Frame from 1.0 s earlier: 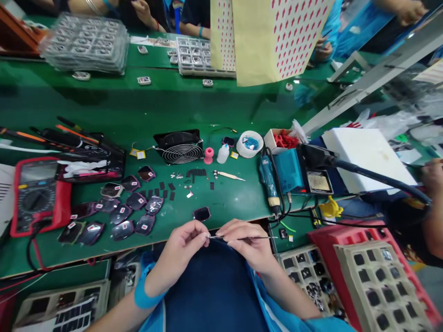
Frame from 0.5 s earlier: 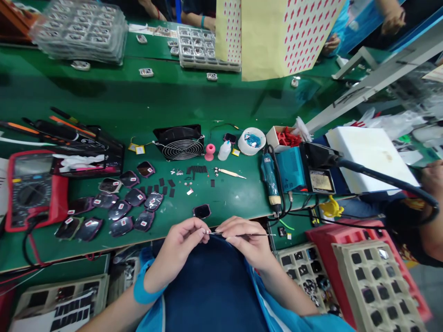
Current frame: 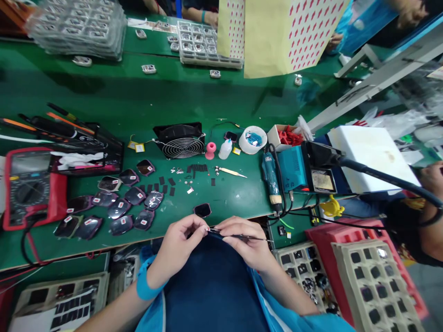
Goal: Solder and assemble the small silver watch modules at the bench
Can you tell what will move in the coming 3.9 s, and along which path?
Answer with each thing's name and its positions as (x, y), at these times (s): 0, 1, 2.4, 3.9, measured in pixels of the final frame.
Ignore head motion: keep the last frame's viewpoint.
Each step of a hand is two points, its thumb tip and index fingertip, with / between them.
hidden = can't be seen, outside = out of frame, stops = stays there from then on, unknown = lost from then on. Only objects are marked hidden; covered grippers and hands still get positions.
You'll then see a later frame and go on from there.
black tweezers: (241, 236) (241, 227) (230, 221) (262, 130)
left hand: (207, 226)/(206, 235) (201, 224)/(204, 229) (197, 234)/(190, 245) (184, 219)/(193, 211)
right hand: (223, 240)/(218, 236) (221, 229)/(218, 228) (222, 221)/(215, 226) (260, 137)/(258, 139)

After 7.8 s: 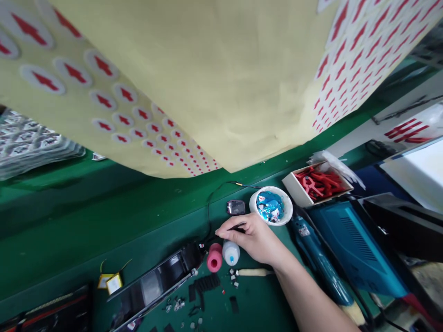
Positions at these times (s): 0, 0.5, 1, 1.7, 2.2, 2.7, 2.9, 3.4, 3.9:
black tweezers: (227, 231) (253, 233) (305, 227) (327, 314) (293, 293) outside outside outside outside
right hand: (219, 233)/(215, 238) (249, 234)/(241, 237) (292, 227)/(284, 223) (317, 317)/(301, 308) (277, 304)/(274, 291) outside outside outside outside

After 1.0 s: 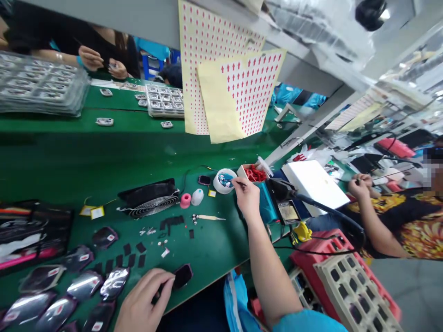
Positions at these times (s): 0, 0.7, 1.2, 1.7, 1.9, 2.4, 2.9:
black tweezers: (239, 183) (239, 214) (229, 225) (241, 237) (238, 241) (238, 238) (238, 236)
right hand: (234, 181)/(231, 183) (234, 210)/(230, 216) (219, 226)/(218, 224) (230, 235)/(223, 239) (230, 239)/(224, 244) (228, 236)/(223, 241) (227, 235)/(222, 240)

